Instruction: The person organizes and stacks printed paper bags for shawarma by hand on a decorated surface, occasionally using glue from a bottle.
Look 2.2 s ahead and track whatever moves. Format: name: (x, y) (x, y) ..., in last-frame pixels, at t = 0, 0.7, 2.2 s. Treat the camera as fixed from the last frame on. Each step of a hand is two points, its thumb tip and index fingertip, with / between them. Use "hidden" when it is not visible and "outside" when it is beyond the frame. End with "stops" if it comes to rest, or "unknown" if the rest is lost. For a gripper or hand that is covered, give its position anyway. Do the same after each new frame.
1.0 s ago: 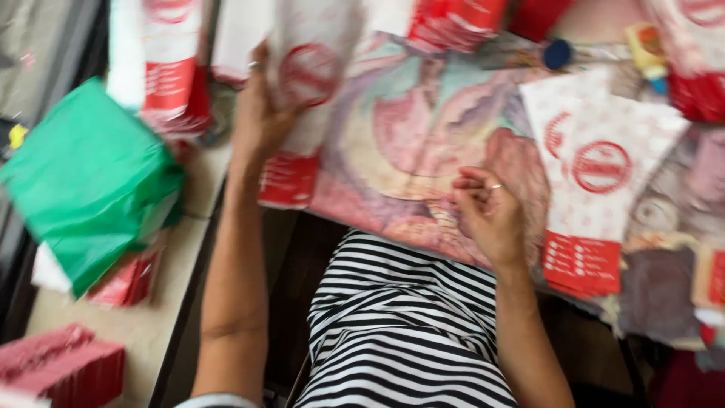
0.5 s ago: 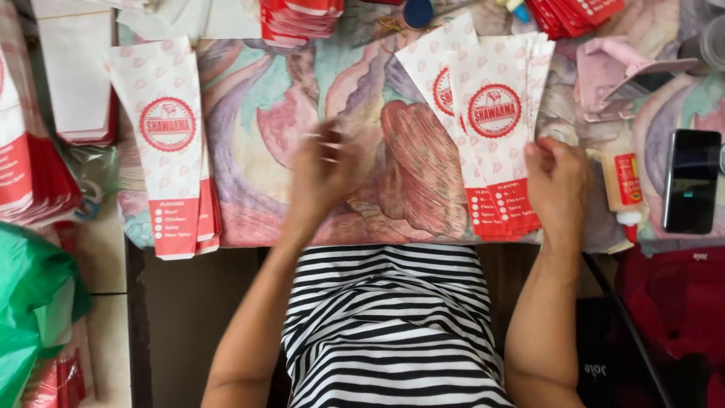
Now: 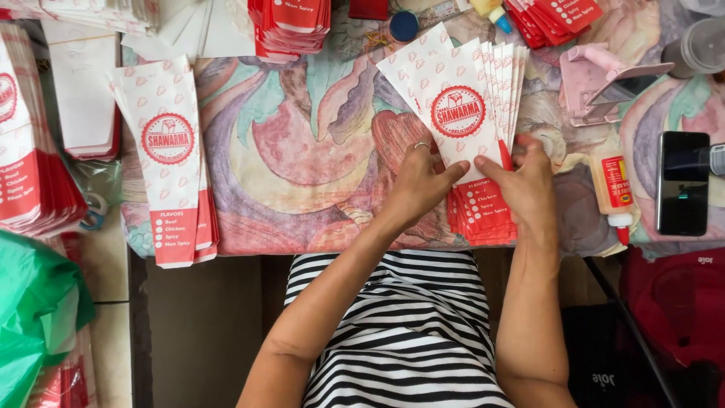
stack of shawarma paper bags: (471, 134) (388, 175) (396, 190)
left hand: (490, 168)/(455, 144) (324, 177)/(334, 124) (343, 202)/(322, 172)
right hand: (471, 163)/(508, 141) (446, 211)/(471, 152) (455, 202)/(493, 153)

